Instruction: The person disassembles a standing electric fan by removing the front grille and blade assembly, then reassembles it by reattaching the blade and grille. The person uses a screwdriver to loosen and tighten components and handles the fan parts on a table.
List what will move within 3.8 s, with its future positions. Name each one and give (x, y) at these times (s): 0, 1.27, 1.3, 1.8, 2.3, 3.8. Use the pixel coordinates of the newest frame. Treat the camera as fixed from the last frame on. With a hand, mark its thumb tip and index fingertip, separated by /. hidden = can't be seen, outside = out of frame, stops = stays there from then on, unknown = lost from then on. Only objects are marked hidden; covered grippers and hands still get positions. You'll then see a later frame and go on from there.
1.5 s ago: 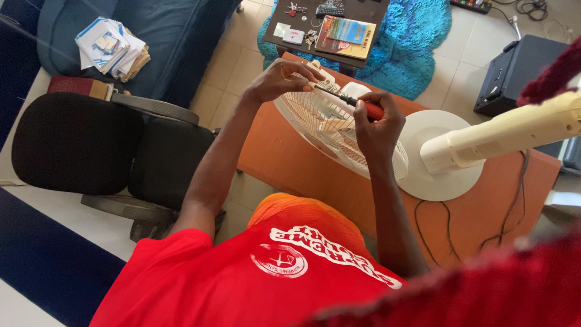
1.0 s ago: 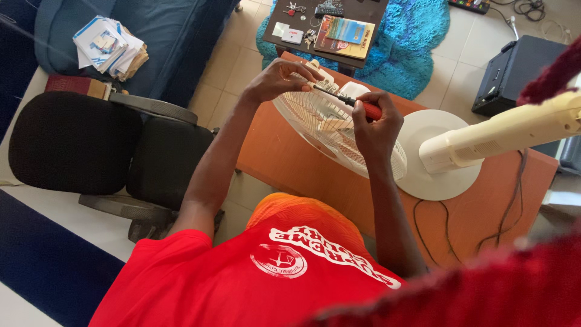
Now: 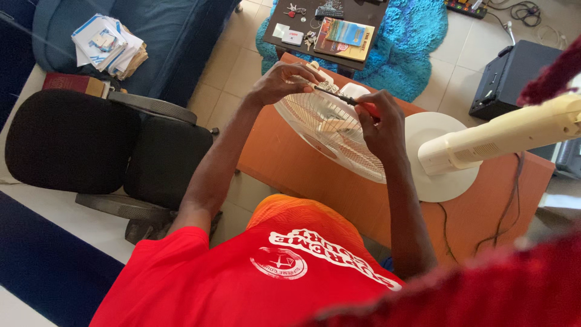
red-handled screwdriver: (356, 103) (364, 96) (365, 97) (365, 102) (369, 97) (384, 90)
left hand: (312, 93)/(317, 85) (318, 92)/(322, 84) (318, 92)/(322, 84) (319, 92)/(321, 83) (323, 92)/(325, 82) (324, 80)/(328, 76)
right hand: (357, 106)/(361, 101) (368, 99)/(381, 92) (369, 99)/(383, 93) (366, 98)/(378, 94) (379, 90)/(382, 86) (383, 91)/(394, 82)

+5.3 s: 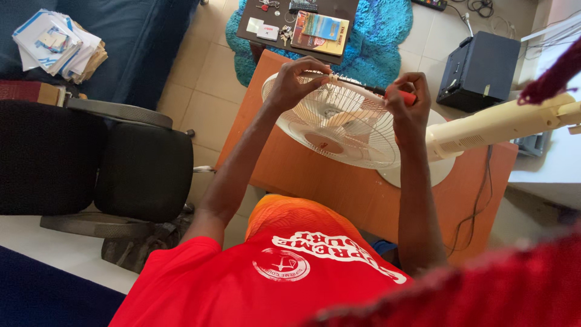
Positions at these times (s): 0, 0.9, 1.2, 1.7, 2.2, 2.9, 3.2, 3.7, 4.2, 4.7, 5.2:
red-handled screwdriver: (387, 93) (387, 91) (389, 88) (390, 89) (391, 91) (410, 103) (362, 92) (367, 90) stops
left hand: (326, 81)/(328, 72) (334, 87)/(335, 77) (334, 82)/(332, 70) (335, 81)/(334, 74) (335, 82)/(335, 76) (338, 84)/(337, 79) (336, 84)/(339, 75) (343, 85)/(342, 79) (344, 87)/(343, 80) (341, 83)/(340, 77) (345, 84)/(344, 78)
right hand: (390, 90)/(399, 85) (391, 83)/(394, 86) (392, 84)/(398, 82) (395, 82)/(400, 84) (390, 94)/(402, 83) (427, 72)/(422, 82) (343, 95)/(349, 83) (349, 88)/(355, 84) (350, 88)/(354, 85) (357, 87)/(360, 85) (357, 89)/(360, 89)

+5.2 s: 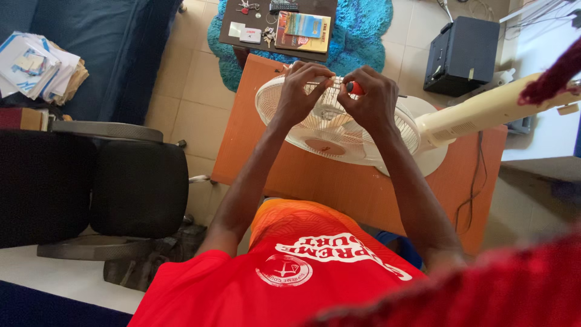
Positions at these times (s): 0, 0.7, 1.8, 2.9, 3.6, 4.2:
red-handled screwdriver: (355, 88) (353, 87) (362, 85) (365, 83) (428, 85) (411, 120)
white fan head with grille and blades: (333, 120) (334, 122) (342, 122) (347, 116) (378, 112) (332, 110)
white plastic grille retaining ring: (336, 80) (328, 82) (346, 75) (333, 64) (383, 50) (307, 186)
left hand: (332, 82)/(330, 76) (319, 74)/(315, 72) (345, 62)/(342, 57) (271, 76)/(273, 67) (301, 110)/(299, 113) (253, 72)/(247, 76)
right hand: (345, 86)/(347, 85) (339, 87)/(343, 86) (351, 85)/(357, 78) (360, 86)/(365, 85) (414, 82)/(417, 82) (399, 113)/(399, 114)

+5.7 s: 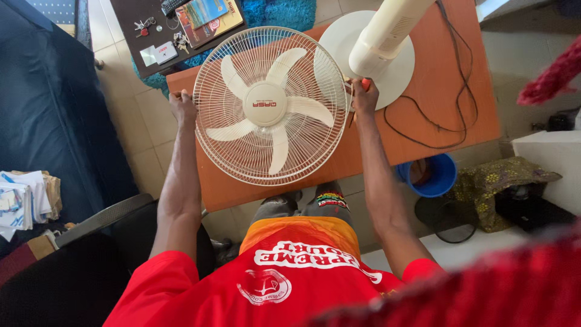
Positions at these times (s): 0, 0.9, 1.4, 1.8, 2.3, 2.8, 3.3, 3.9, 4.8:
red-handled screwdriver: (363, 88) (383, 140) (376, 178) (349, 216) (312, 135) (303, 115) (236, 111) (209, 130) (210, 158)
white fan head with grille and blades: (271, 105) (296, 160) stops
white plastic grille retaining ring: (281, 183) (304, 214) (280, 246) (249, 290) (206, 205) (214, 182) (215, 221) (230, 244) (229, 238)
left hand: (183, 84)/(183, 88) (176, 101)/(174, 107) (196, 107)/(193, 103) (226, 122)/(222, 120) (246, 122)/(242, 120) (247, 129)/(246, 125) (196, 139)/(206, 125) (167, 132)/(169, 116) (168, 167)/(163, 154)
right hand: (355, 81)/(354, 82) (372, 133)/(372, 135) (362, 171)/(363, 173) (332, 208)/(334, 213) (309, 117)/(308, 119) (294, 96)/(289, 105) (213, 100)/(216, 99) (185, 127)/(185, 122) (180, 163)/(180, 153)

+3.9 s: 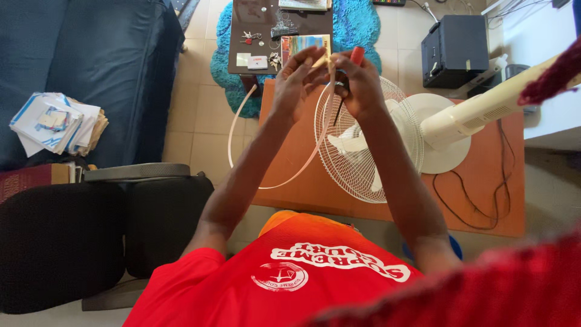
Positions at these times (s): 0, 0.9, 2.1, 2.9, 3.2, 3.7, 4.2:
red-handled screwdriver: (351, 71) (337, 92) (335, 81) (335, 84) stops
white plastic grille retaining ring: (295, 175) (306, 165) (320, 155) (321, 155) (324, 155) (311, 156) (297, 154)
left hand: (308, 61)/(314, 51) (304, 81)/(304, 71) (298, 73)/(304, 66) (300, 74)/(304, 69) (294, 74)/(299, 69) (301, 86)/(312, 85) (306, 88)/(316, 87)
right hand: (339, 59)/(336, 57) (313, 84)/(314, 78) (312, 77)/(311, 70) (310, 81)/(309, 75) (307, 86)/(307, 79) (313, 84)/(314, 79) (314, 89)/(315, 79)

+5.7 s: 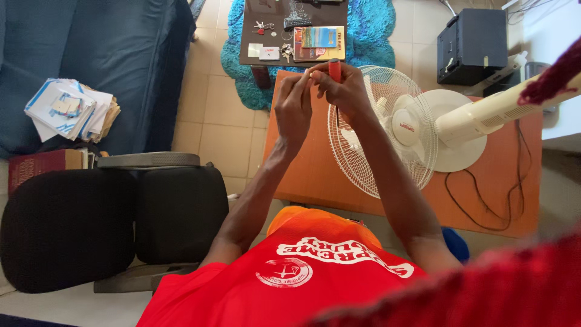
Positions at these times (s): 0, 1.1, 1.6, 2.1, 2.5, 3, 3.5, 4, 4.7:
red-handled screwdriver: (335, 74) (383, 48) (478, 61) (572, 74) (497, 46) (535, 116) (564, 169) (545, 103) (474, 78)
white plastic grille retaining ring: (309, 74) (304, 123) (370, 170) (356, 200) (332, 209) (298, 196) (403, 236) (446, 229) (442, 199)
left hand: (311, 82)/(308, 68) (256, 98)/(259, 97) (270, 161)/(272, 164) (207, 107)/(212, 112) (194, 11)/(199, 14) (267, 16)/(273, 24) (403, 119)/(402, 121) (432, 156)/(430, 157) (429, 164)/(425, 166)
right hand: (315, 74)/(314, 73) (365, 35)/(357, 38) (529, 31)/(526, 36) (530, 69)/(533, 71) (467, 48)/(476, 44) outside/(494, 19) outside (527, 96)/(523, 108) (462, 77)/(468, 84)

